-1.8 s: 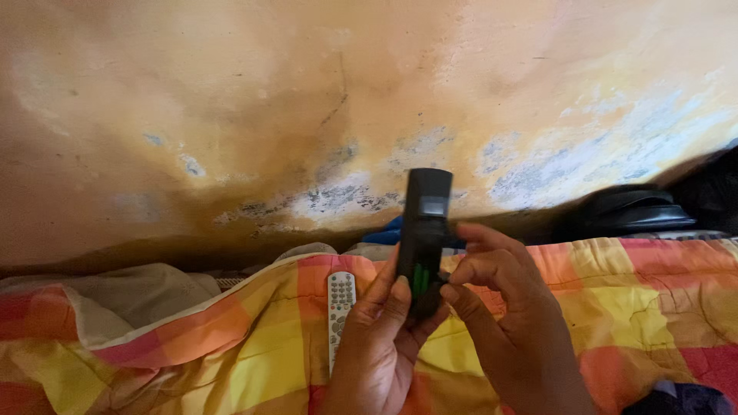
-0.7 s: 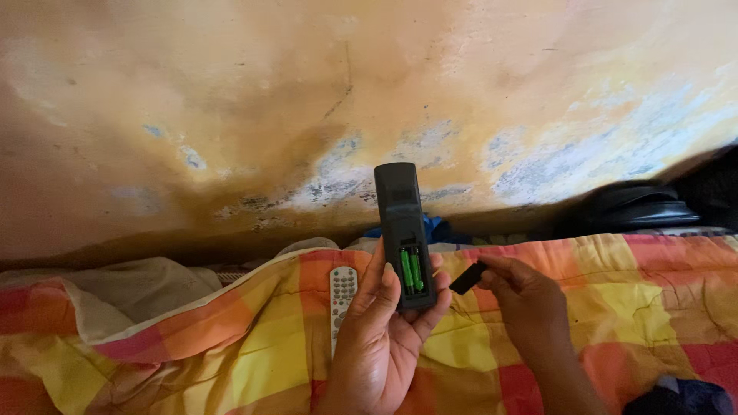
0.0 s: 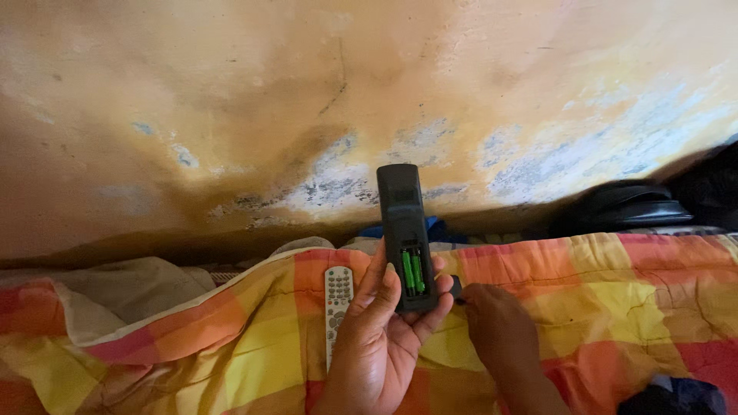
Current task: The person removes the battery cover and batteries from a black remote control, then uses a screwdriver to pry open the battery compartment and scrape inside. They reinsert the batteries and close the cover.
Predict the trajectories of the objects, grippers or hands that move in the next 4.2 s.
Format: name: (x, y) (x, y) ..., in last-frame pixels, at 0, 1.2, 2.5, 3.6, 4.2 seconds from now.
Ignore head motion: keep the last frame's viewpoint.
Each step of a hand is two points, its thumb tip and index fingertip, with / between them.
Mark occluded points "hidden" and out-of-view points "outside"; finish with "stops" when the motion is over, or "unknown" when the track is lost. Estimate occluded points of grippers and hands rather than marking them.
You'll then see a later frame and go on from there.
black remote control: (406, 237) (434, 241) (438, 250) (431, 264) (410, 292)
green battery: (419, 273) (441, 287) (440, 296) (487, 269) hidden
green battery: (408, 270) (434, 282) (431, 291) (410, 275) (384, 262)
left hand: (387, 272)/(400, 229) (417, 285)/(423, 242) (416, 286)/(420, 247) (392, 269)/(401, 263) (392, 269)/(396, 263)
right hand: (468, 304)/(466, 297) (469, 282)/(461, 262) (468, 280)/(463, 273) (504, 252)/(504, 242) (467, 297)/(477, 295)

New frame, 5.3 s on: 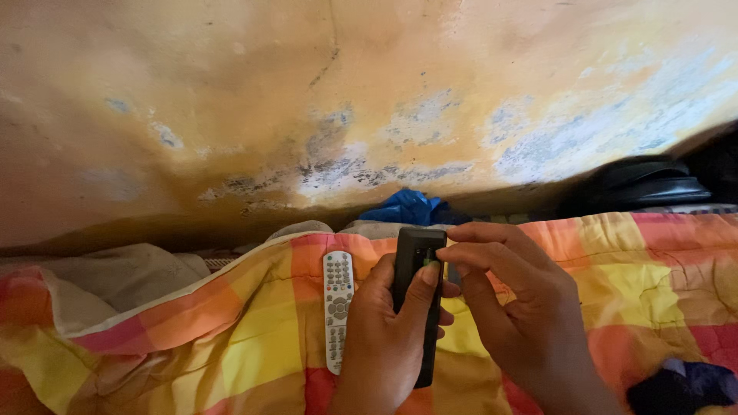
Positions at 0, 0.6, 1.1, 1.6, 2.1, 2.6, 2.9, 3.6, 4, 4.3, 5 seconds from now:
black remote control: (420, 305) (410, 294) (420, 292) (410, 283) (421, 305) (430, 306) (429, 304) (439, 328) (454, 317) (454, 314) (445, 294)
green battery: hidden hidden hidden hidden (447, 267) (475, 292) (479, 293) (504, 294) stops
dark navy sock: (681, 386) (681, 386) (681, 386) (681, 386) (681, 386) (681, 386) (681, 386) (681, 386) (685, 386) (706, 345) (657, 278)
left hand: (433, 265)/(439, 267) (434, 270)/(433, 263) (451, 290)/(430, 271) (442, 282)/(423, 264) (455, 303)/(441, 272) (459, 309)/(448, 280) (454, 302)/(445, 275) (451, 321)/(424, 271) (468, 323)/(437, 261) (470, 318)/(442, 260) (461, 295)/(448, 245)
right hand: (465, 267)/(450, 251) (456, 261)/(443, 247) (471, 268)/(457, 252) (458, 270)/(455, 264) (507, 240)/(508, 238) (476, 276)/(487, 273) (480, 280)/(482, 275) (641, 300)/(665, 278) (678, 362)/(680, 341) (671, 308)/(676, 306) (586, 243)/(560, 228)

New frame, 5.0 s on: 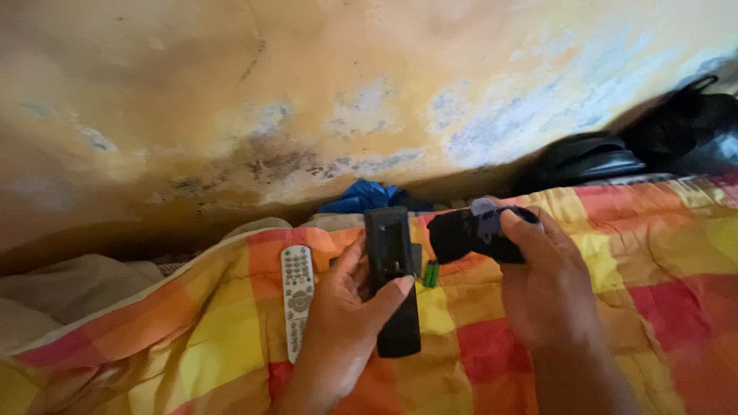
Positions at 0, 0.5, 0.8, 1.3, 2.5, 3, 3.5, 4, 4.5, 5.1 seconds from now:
black remote control: (393, 281) (388, 278) (342, 272) (331, 270) (348, 289) (383, 284) (374, 289) (379, 299) stops
dark navy sock: (476, 233) (417, 248) (413, 239) (381, 266) (394, 270) (402, 273) (401, 288) (406, 279) (411, 274) (413, 268)
left hand: (406, 281)/(395, 234) (407, 275)/(384, 218) (362, 247)/(357, 224) (380, 270)/(352, 213) (340, 268)/(352, 216) (358, 258)/(396, 247) (349, 252)/(386, 254) (353, 257)/(397, 278) (340, 259)/(389, 261) (347, 259)/(397, 278)
right hand: (520, 222)/(497, 209) (447, 247)/(441, 235) (448, 238)/(452, 227) (426, 262)/(414, 224) (423, 249)/(423, 222) (400, 248)/(411, 236) (388, 266)/(392, 244) (399, 257)/(407, 235) (393, 259)/(400, 236) (401, 259)/(411, 236)

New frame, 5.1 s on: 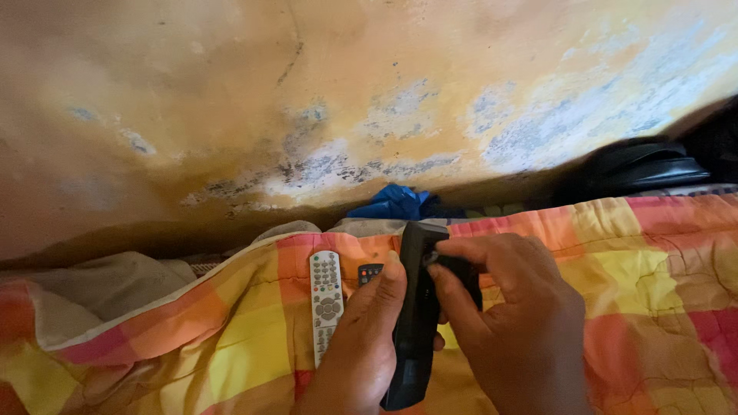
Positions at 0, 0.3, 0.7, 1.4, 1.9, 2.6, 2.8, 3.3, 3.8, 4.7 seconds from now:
black remote control: (415, 316) (404, 312) (416, 317) (412, 321) (407, 317) (410, 320) (417, 320) (374, 306) (356, 273) (373, 255)
dark navy sock: (461, 286) (453, 293) (460, 285) hidden hidden (475, 289) (475, 291) (451, 321) (461, 334) (475, 291)
left hand: (383, 268)/(433, 288) (376, 263)/(423, 278) (389, 262)/(436, 281) (400, 271)/(434, 284) (391, 264)/(427, 288) (395, 270)/(427, 283) (395, 276)/(435, 270) (359, 266)/(401, 237) (396, 301)/(401, 241) (406, 301)/(414, 256)
right hand: (441, 271)/(453, 247) (427, 290)/(433, 269) (434, 274)/(444, 255) (458, 302)/(439, 294) (467, 290)/(448, 290) (443, 272)/(442, 262) (460, 272)/(462, 246) (433, 277)/(433, 259) (431, 277)/(435, 263) (447, 287)/(448, 264)

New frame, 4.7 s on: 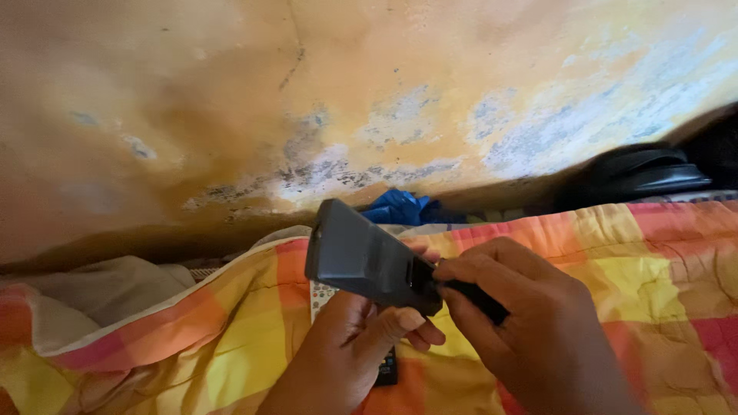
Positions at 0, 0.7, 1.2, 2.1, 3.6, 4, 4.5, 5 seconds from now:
black remote control: (376, 263) (384, 253) (390, 252) (398, 256) (380, 244) (375, 246) (382, 251) (385, 255)
dark navy sock: (477, 300) (491, 317) (480, 308) (487, 319) (477, 319) (483, 382) (477, 348) (477, 357)
left hand: (409, 309)/(417, 264) (409, 305)/(434, 281) (408, 301)/(439, 274) (406, 305)/(446, 295) (401, 301)/(430, 271) (396, 309)/(416, 248) (417, 318)/(433, 269) (420, 315)/(422, 254)
right hand: (450, 296)/(451, 272) (460, 316)/(455, 297) (439, 295)/(448, 274) (449, 306)/(450, 289) (438, 297)/(443, 277) (456, 327)/(454, 307) (447, 302)/(448, 283) (444, 293)/(445, 289)

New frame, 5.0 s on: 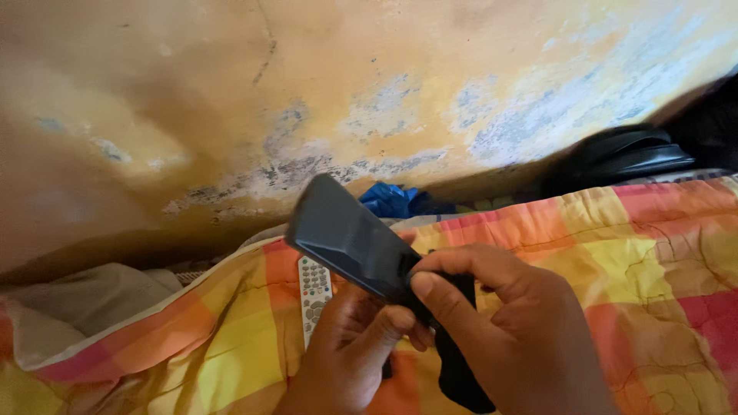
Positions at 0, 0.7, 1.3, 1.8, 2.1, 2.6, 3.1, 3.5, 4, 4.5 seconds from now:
black remote control: (364, 248) (355, 234) (368, 240) (351, 239) (385, 263) (361, 248) (358, 242) (337, 234) (346, 239) (370, 250)
dark navy sock: (459, 344) (445, 319) (459, 291) (437, 342) (450, 346) (456, 340) (452, 312) (451, 329) (452, 308) (460, 293)
left hand: (400, 305)/(403, 245) (379, 289)/(394, 254) (387, 296)/(410, 272) (383, 297)/(388, 241) (406, 310)/(409, 267) (393, 298)/(403, 262) (377, 293)/(399, 258) (354, 289)/(374, 232) (368, 292)/(387, 241) (392, 309)/(422, 278)
right hand: (425, 282)/(426, 278) (426, 282)/(422, 272) (420, 273)/(425, 256) (426, 300)/(423, 282) (436, 296)/(428, 290) (427, 297)/(424, 283) (419, 295)/(419, 276) (419, 310)/(419, 294) (423, 282)/(431, 267) (424, 271)/(436, 260)

